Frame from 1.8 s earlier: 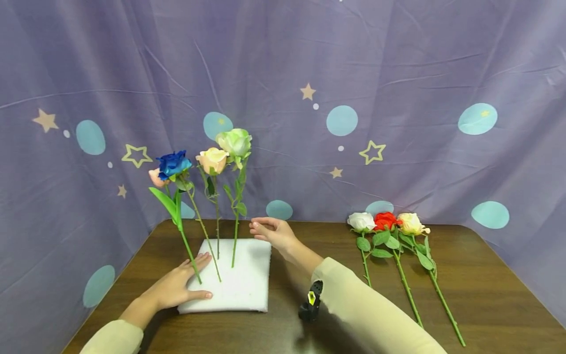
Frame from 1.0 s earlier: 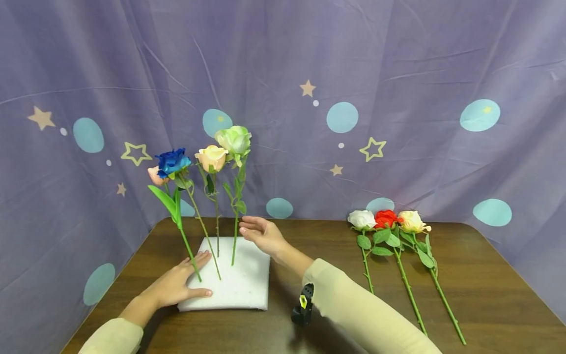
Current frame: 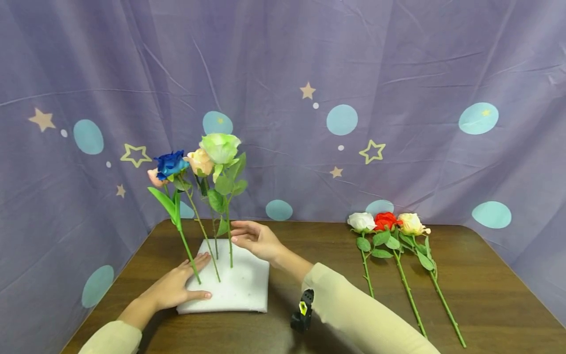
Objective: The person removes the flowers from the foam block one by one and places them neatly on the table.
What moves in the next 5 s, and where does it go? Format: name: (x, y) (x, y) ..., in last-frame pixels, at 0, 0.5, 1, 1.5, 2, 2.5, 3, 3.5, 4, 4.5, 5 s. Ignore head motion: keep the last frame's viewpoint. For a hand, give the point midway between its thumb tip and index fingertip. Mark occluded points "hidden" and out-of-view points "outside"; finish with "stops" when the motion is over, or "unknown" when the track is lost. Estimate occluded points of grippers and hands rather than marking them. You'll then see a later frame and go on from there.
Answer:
pale green rose: (227, 195) (231, 201) (242, 200) (243, 198) (249, 201) (247, 202) (238, 190) (255, 196) (292, 216) (316, 234) (333, 252)
right hand: (225, 232) (224, 239) (231, 233) (231, 232) (232, 244) (231, 245) (228, 234) (246, 240) (279, 249) (307, 267) (326, 281)

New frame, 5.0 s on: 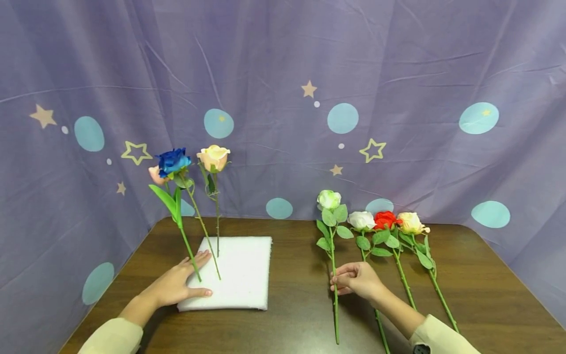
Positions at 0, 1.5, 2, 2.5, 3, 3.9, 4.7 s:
pale green rose: (333, 251) (348, 269) stops
blue rose: (195, 206) (195, 206) (195, 206) (195, 206) (195, 206) (204, 216) (227, 215)
right hand: (326, 279) (345, 270) (301, 246) (247, 231) (215, 235) (203, 254) (215, 245)

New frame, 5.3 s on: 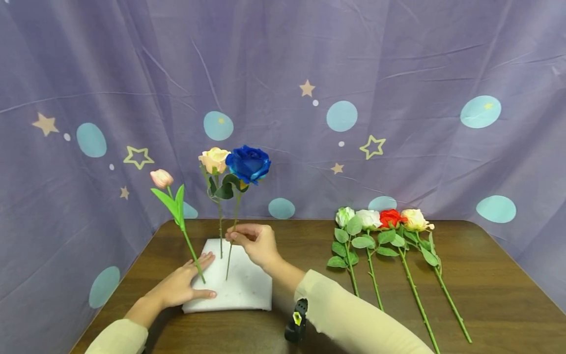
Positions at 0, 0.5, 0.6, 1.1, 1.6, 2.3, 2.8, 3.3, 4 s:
blue rose: (237, 208) (255, 213) (259, 217) (283, 235) (310, 247) (332, 261) (332, 253) stops
right hand: (222, 233) (244, 236) (248, 238) (274, 253) (305, 261) (328, 268) (332, 270) (325, 260) (267, 223)

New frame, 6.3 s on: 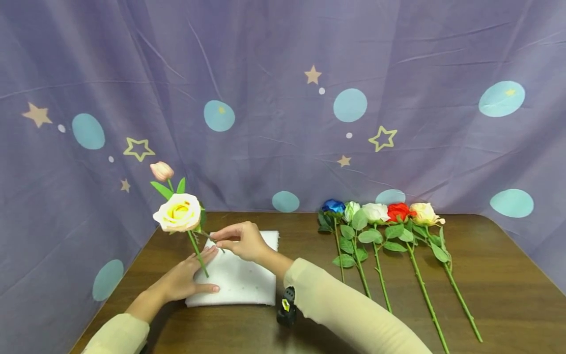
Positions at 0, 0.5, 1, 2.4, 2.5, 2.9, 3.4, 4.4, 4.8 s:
peach rose: (195, 224) (219, 216) (240, 195) (307, 244) (310, 245) (315, 252) stops
right hand: (207, 241) (214, 234) (227, 226) (299, 258) (302, 259) (308, 261) (309, 262) (249, 237) (202, 236)

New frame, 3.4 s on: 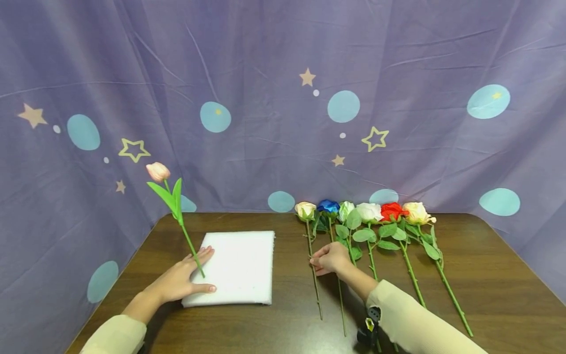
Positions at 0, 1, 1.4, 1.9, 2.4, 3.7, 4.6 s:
pink tulip: (180, 219) (180, 219) (180, 219) (176, 226) (176, 244) (204, 237) (245, 219)
right hand: (304, 261) (245, 236) (199, 237) (180, 246) (179, 260) (197, 259) (238, 249)

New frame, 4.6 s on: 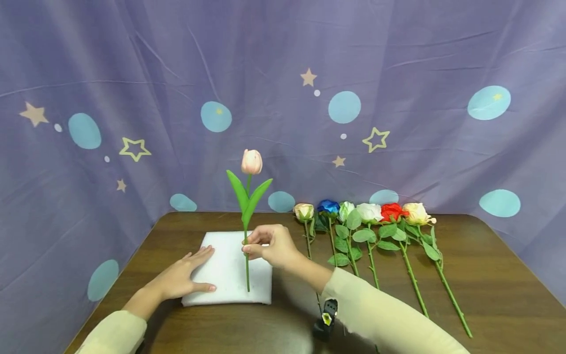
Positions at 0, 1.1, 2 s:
pink tulip: (246, 219) (291, 237) (291, 259)
right hand: (238, 249) (282, 259) (284, 270)

